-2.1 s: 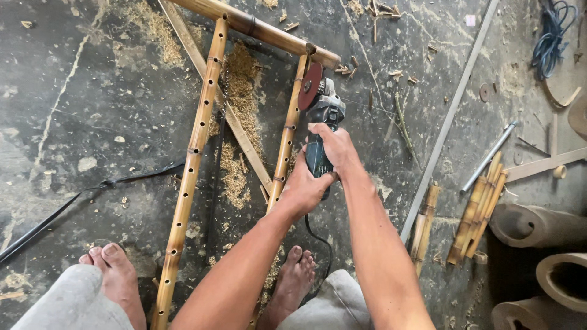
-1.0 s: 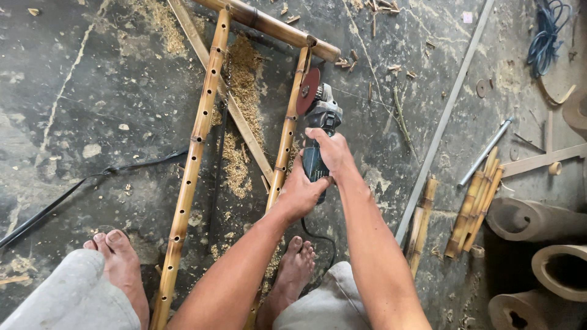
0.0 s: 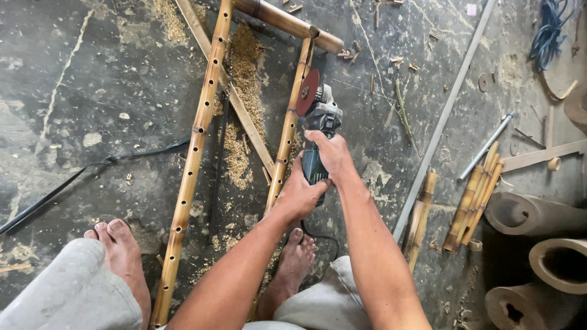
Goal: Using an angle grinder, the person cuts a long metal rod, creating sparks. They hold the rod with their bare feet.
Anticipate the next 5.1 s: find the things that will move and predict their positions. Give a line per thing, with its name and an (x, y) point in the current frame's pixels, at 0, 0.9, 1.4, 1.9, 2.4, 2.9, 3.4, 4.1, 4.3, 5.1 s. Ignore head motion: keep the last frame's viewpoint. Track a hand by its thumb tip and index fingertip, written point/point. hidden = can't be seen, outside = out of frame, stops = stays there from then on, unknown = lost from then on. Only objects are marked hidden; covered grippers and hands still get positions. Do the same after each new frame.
angle grinder with red disc: (319, 132) (319, 132) (322, 123) (325, 108) (334, 97) (333, 98) (331, 103) (331, 106) stops
left hand: (336, 187)/(306, 159) (334, 187)/(305, 160) (338, 179)/(308, 151) (339, 161)/(310, 134) (346, 152)/(317, 125) (347, 152)/(316, 127) (290, 194)/(278, 173) stops
right hand: (297, 139)/(304, 147) (296, 141)/(304, 147) (303, 131)/(308, 137) (304, 114)/(309, 124) (313, 104)/(317, 114) (314, 104)/(319, 112) (318, 109)/(319, 117) (319, 113)/(319, 122) stops

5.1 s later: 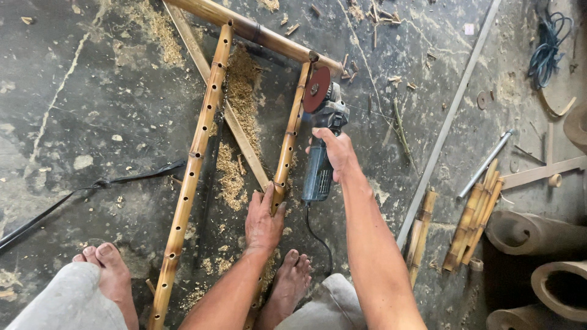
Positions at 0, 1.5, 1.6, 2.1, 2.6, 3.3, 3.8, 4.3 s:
angle grinder with red disc: (325, 129) (322, 136) (321, 137) (321, 138) (320, 143) (318, 152) stops
right hand: (311, 136)/(313, 143) (310, 146)/(314, 149) (309, 147)/(314, 150) (310, 148)/(315, 151) (308, 152)/(313, 154) (307, 162)/(312, 162) (307, 167)/(312, 167) (306, 168)/(311, 169)

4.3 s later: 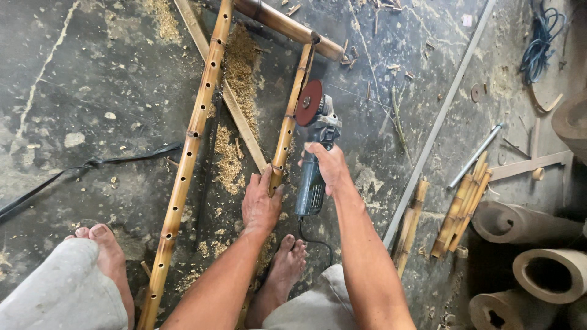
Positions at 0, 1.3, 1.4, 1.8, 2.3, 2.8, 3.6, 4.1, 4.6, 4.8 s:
angle grinder with red disc: (318, 142) (319, 137) (319, 136) (317, 138) (318, 141) (317, 143) (348, 132) (393, 177) (362, 211) (360, 212)
left hand: (283, 194)/(272, 175) (283, 193)/(271, 175) (283, 194)/(272, 176) (283, 194)/(272, 176) (284, 195)/(272, 175) (283, 193)/(271, 174) (283, 192)/(272, 173) (285, 192)/(271, 171) (287, 187)/(267, 167) (290, 157)/(282, 128)
right hand: (306, 154)/(310, 155) (308, 145)/(312, 147) (309, 145)/(311, 149) (306, 147)/(310, 149) (304, 149)/(309, 151) (303, 153)/(307, 156) (367, 125)/(333, 138) (403, 169)/(378, 184) (371, 212)/(346, 203) (370, 214)/(345, 207)

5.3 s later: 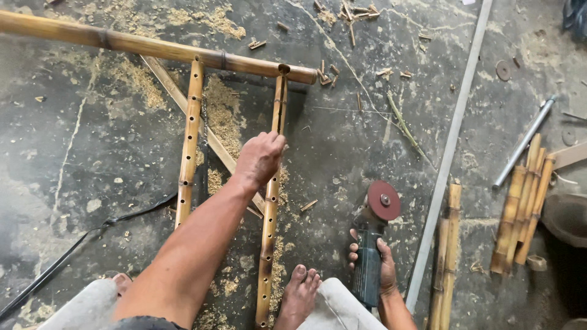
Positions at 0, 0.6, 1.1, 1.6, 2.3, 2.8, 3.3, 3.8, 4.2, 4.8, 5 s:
angle grinder with red disc: (371, 240) (365, 242) (364, 239) (367, 242) (368, 242) (369, 243) (380, 246) (380, 247) (379, 249) (368, 250) (368, 249)
left hand: (281, 148)/(279, 153) (85, 179)/(90, 173) (154, 205)/(152, 197) (159, 211)/(158, 203) (162, 209)/(159, 202) (161, 211)/(157, 204) (159, 213)/(159, 204) (161, 211)/(165, 202) (163, 209)/(161, 204) (201, 207)/(186, 209) (191, 202)/(203, 194)
right hand: (380, 245)/(354, 237) (364, 240)/(353, 256) (354, 240)/(348, 252) (357, 242)/(353, 249) (356, 241)/(353, 251) (358, 242)/(360, 245) (390, 249)/(365, 243) (389, 249)/(365, 242) (387, 250)/(364, 244) (379, 250)/(359, 244) (377, 247)/(358, 242)

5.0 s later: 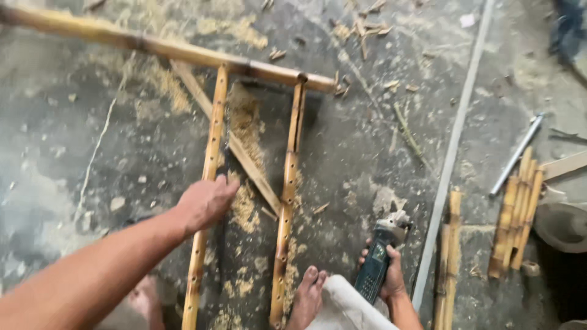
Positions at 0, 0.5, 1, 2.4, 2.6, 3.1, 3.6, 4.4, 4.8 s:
angle grinder with red disc: (380, 254) (378, 248) (382, 254) (429, 245) (420, 237) (398, 220) (377, 214) (379, 204) (392, 194)
long thin metal rod: (223, 215) (228, 212) (249, 196) (317, 203) (313, 204) stops
left hand: (219, 202)/(230, 195) (223, 198)/(234, 186) (247, 211)/(249, 193) (310, 216)/(322, 204) (309, 216)/(319, 206) (307, 218)/(319, 207) stops
right hand: (389, 252)/(370, 248) (385, 250)/(366, 245) (387, 253)/(370, 247) (450, 249)/(432, 229) (452, 233)/(410, 228) (378, 230)/(410, 211) (364, 226)/(388, 206) (369, 224)/(390, 195) (384, 212)/(405, 184)

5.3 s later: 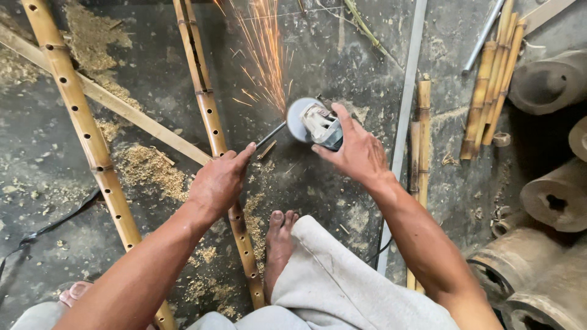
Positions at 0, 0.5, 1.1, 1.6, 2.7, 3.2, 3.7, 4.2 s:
angle grinder with red disc: (323, 127) (328, 126) (358, 103) (354, 167) (340, 151) (351, 154) stops
long thin metal rod: (246, 154) (246, 154) (246, 154) (247, 161) (252, 163) (243, 167) (232, 167) (231, 167)
left hand: (243, 172)/(255, 153) (244, 173)/(256, 152) (241, 173)/(255, 150) (250, 172)/(255, 156) (255, 176)/(262, 158) (244, 180)/(260, 160) (237, 176)/(255, 156) (238, 175)/(256, 156)
right hand: (316, 156)/(333, 111) (321, 153)/(339, 108) (348, 127)/(375, 89) (364, 155)/(343, 158) (352, 132)/(329, 145) (365, 138)/(339, 149) (346, 132)/(336, 133) (363, 133)/(357, 130)

